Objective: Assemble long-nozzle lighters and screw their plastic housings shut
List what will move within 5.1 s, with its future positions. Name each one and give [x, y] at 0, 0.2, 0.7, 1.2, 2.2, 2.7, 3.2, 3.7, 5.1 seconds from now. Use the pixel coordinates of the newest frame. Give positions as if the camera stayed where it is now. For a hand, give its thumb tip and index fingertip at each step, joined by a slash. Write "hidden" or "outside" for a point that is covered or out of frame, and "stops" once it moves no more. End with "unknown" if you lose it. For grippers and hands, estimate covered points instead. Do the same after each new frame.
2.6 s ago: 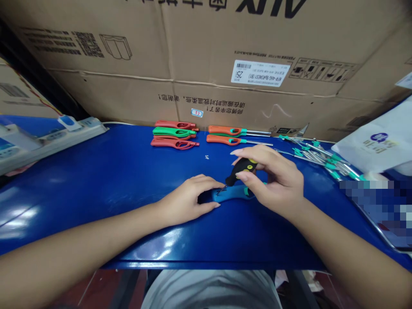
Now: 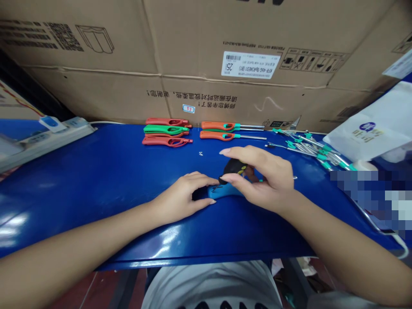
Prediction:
black and yellow screwdriver: [232, 171] [231, 164] [232, 165] [230, 162] [230, 169] [233, 172] [228, 170] [230, 166] [227, 171]
right hand: [225, 177]/[219, 157] [242, 166]/[221, 138] [230, 169]/[223, 152] [222, 171]/[222, 148] [224, 176]/[217, 158] [225, 176]/[217, 156] [229, 178]/[215, 152] [231, 173]/[217, 150] [227, 176]/[213, 156]

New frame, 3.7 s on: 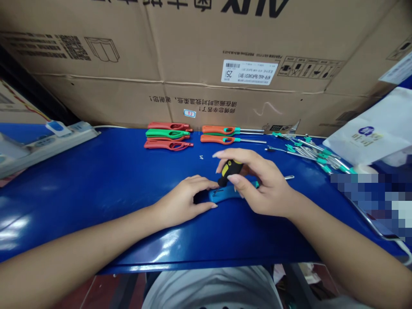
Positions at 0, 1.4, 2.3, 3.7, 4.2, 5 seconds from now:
black and yellow screwdriver: [229, 171] [226, 175] [224, 172] [235, 172] [279, 147] [296, 165]
left hand: [217, 206]/[221, 190] [217, 205]/[220, 191] [217, 206]/[220, 191] [218, 204]/[221, 195] [212, 202]/[220, 188] [209, 198]/[221, 185]
right hand: [231, 177]/[217, 155] [226, 181]/[213, 161] [234, 177]/[211, 154] [218, 190]/[217, 167] [264, 151]/[271, 146] [287, 159]/[284, 157]

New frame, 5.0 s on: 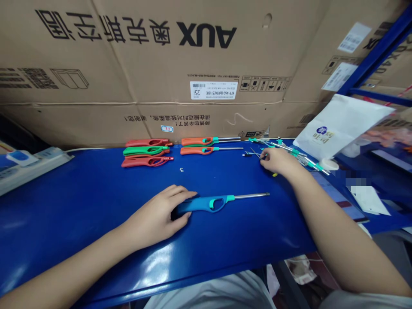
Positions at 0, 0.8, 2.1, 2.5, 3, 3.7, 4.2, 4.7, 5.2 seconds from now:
blue long-nozzle lighter: [203, 203] [203, 153] [201, 147] [196, 148] stops
red lighter housing half: [147, 160] [147, 160] [147, 160] [148, 161] [148, 162] [160, 203] [192, 201] [198, 189] [198, 189]
red lighter housing half: [147, 163] [147, 163] [147, 163] [148, 164] [148, 164] [160, 206] [195, 205] [199, 192] [200, 192]
left hand: [189, 211]/[200, 196] [192, 157]/[193, 150] [196, 153]/[196, 143] [171, 158]/[168, 154] [147, 169]/[149, 167] [169, 210]/[166, 215] [197, 215]/[208, 199] [191, 198]/[194, 179] [192, 197]/[194, 180]
right hand: [263, 162]/[261, 160] [249, 154]/[246, 156] [235, 168]/[234, 170] [237, 170]/[229, 166] [232, 174]/[225, 168] [229, 176]/[223, 173] [213, 203]/[207, 201] [220, 184]/[220, 187] [217, 197]/[219, 195]

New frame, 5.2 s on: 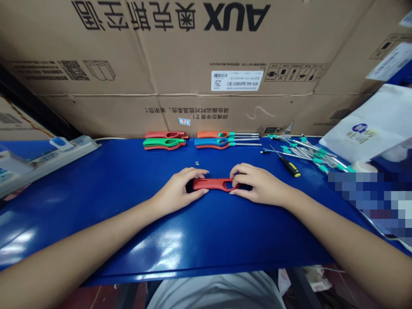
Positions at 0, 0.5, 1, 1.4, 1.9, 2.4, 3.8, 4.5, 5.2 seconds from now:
red lighter housing half: [216, 183] [226, 181] [227, 200] [226, 199] [216, 196] stops
red lighter housing half: [216, 186] [208, 185] [218, 181] [219, 182] [213, 178] stops
metal nozzle with wired igniter: hidden hidden hidden hidden hidden [312, 153] [253, 167] [244, 179] [242, 183]
left hand: [208, 190]/[210, 174] [208, 191]/[208, 170] [208, 189]/[210, 175] [207, 188]/[210, 176] [209, 200]/[219, 188] [203, 197]/[219, 193] [192, 189]/[208, 190] [204, 191]/[206, 186] [203, 187]/[211, 182]
right hand: [232, 193]/[234, 190] [240, 171]/[237, 172] [239, 187]/[240, 190] [236, 192]/[245, 191] [269, 152]/[260, 146] [292, 154]/[292, 153] [246, 171]/[243, 172] [238, 184]/[237, 179] [239, 189]/[228, 185]

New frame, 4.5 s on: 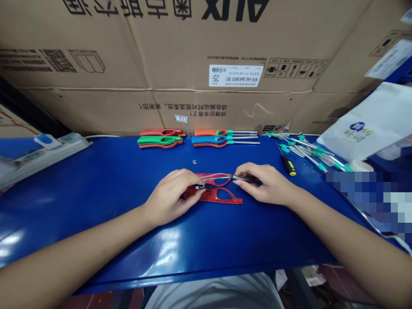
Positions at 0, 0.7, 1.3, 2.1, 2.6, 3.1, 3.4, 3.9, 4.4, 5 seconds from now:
metal nozzle with wired igniter: [243, 179] [241, 183] [248, 192] [249, 195] [250, 195] [250, 194] [250, 193] [250, 190] [247, 188] [240, 192]
left hand: [202, 191]/[203, 186] [201, 188]/[209, 182] [206, 196]/[209, 193] [208, 196]/[215, 192] [208, 194]/[218, 191] [210, 192]/[218, 189] [210, 199]/[218, 190] [209, 202]/[216, 193] [206, 198]/[214, 190] [207, 197]/[214, 190]
right hand: [236, 184]/[236, 179] [237, 189]/[226, 185] [241, 198]/[235, 197] [246, 200]/[246, 201] [248, 200]/[249, 203] [245, 199]/[249, 203] [246, 197]/[248, 200] [244, 194]/[246, 196] [243, 192]/[243, 194] [243, 190]/[245, 197]

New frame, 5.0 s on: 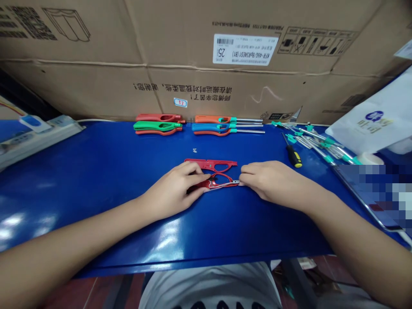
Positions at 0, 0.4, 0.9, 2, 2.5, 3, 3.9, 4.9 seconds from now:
metal nozzle with wired igniter: [242, 182] [242, 182] [247, 184] [244, 185] [245, 187] [245, 189] [245, 187] [256, 186]
left hand: [207, 187]/[214, 180] [208, 188]/[214, 181] [208, 189]/[215, 177] [209, 184]/[214, 181] [209, 191]/[217, 184] [208, 195]/[220, 193] [210, 195]/[218, 192] [209, 193]/[218, 186]
right hand: [244, 180]/[247, 187] [245, 184]/[246, 186] [237, 188]/[238, 187] [236, 191]/[236, 185] [228, 195]/[226, 195] [235, 193]/[232, 192] [233, 189]/[232, 193] [273, 137]/[269, 139]

